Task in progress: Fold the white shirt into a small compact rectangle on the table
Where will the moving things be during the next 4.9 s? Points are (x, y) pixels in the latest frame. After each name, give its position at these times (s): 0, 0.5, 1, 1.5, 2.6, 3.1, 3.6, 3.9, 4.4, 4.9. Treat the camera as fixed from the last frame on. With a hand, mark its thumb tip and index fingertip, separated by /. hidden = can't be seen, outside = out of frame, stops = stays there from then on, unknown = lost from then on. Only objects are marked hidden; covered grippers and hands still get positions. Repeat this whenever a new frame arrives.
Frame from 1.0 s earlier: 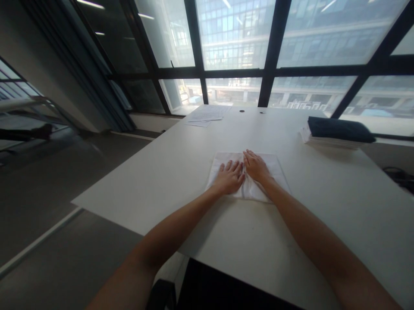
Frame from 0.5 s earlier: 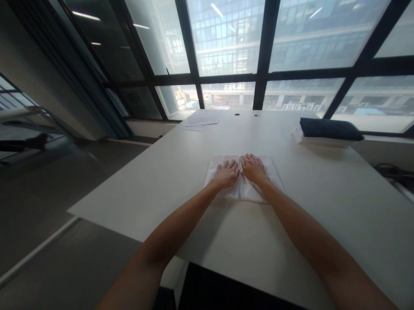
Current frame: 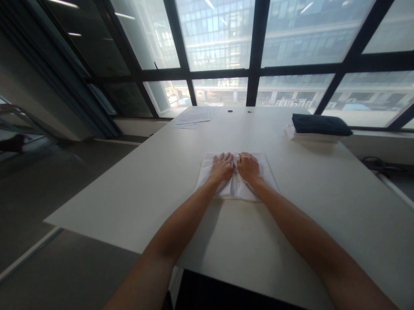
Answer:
white shirt: (236, 177) (237, 175) (236, 175) (236, 176) (237, 176) (234, 176) (236, 176) (236, 175) (228, 173) (213, 175)
left hand: (232, 163)/(234, 156) (234, 163)/(234, 156) (233, 180)/(232, 168) (233, 175)/(231, 165) (231, 165)/(234, 156) (237, 166)/(235, 158) (243, 175)/(237, 165) (242, 173)/(238, 165) (239, 171)/(238, 164) (202, 149)/(215, 160)
right hand: (239, 158)/(237, 157) (236, 181)/(238, 169) (236, 180)/(238, 168) (246, 174)/(242, 164) (233, 185)/(226, 177) (252, 164)/(247, 164) (266, 173)/(270, 176) (265, 176)/(261, 173) (243, 162)/(242, 161) (197, 164)/(199, 167)

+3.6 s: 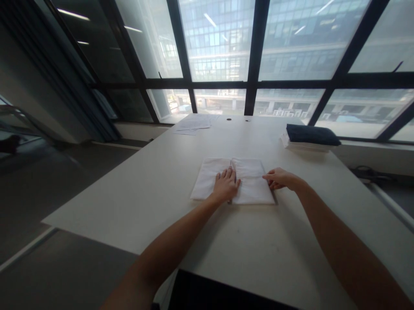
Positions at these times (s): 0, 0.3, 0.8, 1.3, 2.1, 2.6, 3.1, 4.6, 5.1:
white shirt: (234, 181) (233, 180) (226, 178) (211, 179) (210, 178) (212, 179) (230, 188) (236, 183) (237, 184)
left hand: (240, 180)/(235, 171) (239, 178)/(236, 171) (236, 176)/(235, 170) (202, 155)/(214, 165) (206, 163)/(209, 166) (214, 169)/(217, 162) (221, 169)/(223, 163) (214, 171)/(211, 169) (215, 172)/(211, 167)
right hand: (261, 179)/(265, 182) (260, 181)/(257, 178) (240, 168)/(239, 166) (197, 168)/(199, 171) (222, 198)/(212, 185) (211, 206)/(208, 190) (241, 175)/(237, 174) (257, 171)/(258, 169) (261, 171)/(261, 168)

